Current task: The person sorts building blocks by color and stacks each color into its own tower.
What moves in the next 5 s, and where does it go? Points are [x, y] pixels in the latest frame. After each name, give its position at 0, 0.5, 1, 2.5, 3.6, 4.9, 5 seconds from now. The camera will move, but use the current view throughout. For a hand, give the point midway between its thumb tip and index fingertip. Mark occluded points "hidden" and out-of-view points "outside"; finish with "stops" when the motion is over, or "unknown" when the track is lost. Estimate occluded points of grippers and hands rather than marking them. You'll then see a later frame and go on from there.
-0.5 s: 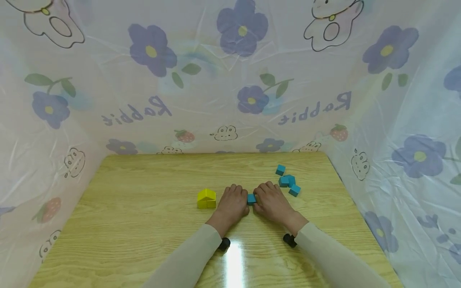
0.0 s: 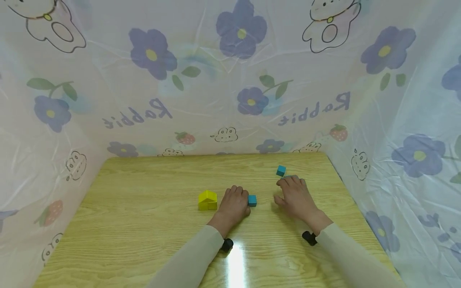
blue cube block: [295, 191] [295, 191] [295, 191] [269, 196] [260, 199] stops
right hand: [280, 192] [302, 192] [302, 193] [275, 197] [266, 200] [281, 182] [286, 179]

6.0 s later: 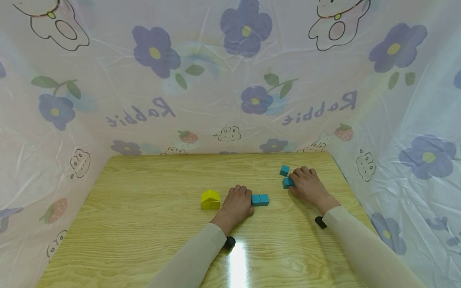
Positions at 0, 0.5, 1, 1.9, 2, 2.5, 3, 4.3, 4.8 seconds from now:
blue cube block: [287, 183] [285, 181] [281, 183] [260, 193] stops
right hand: [293, 184] [291, 183] [287, 184] [266, 194] [264, 195] [264, 196] [263, 196] [262, 197] [280, 174]

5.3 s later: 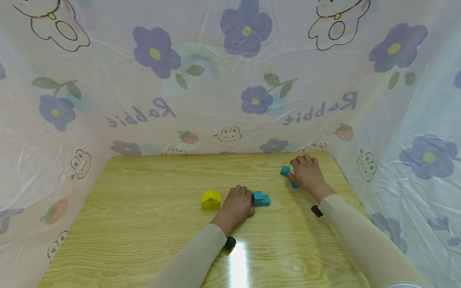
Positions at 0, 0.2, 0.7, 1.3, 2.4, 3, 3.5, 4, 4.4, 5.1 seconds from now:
blue cube block: [285, 170] [285, 170] [284, 170] [283, 173] [277, 182] [270, 192] [267, 195] stops
right hand: [293, 169] [292, 171] [291, 173] [290, 174] [283, 183] [275, 194] [272, 197] [272, 197] [271, 197] [280, 183]

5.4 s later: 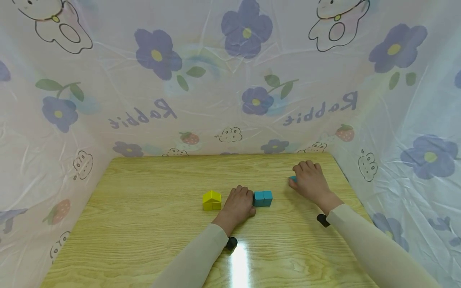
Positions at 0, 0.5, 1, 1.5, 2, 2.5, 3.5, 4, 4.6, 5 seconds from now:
blue triangular roof block: [293, 180] [295, 181] [291, 181] [287, 183] [282, 184] [277, 181] [263, 193] stops
right hand: [296, 176] [303, 186] [300, 184] [295, 183] [288, 185] [284, 182] [270, 193] stops

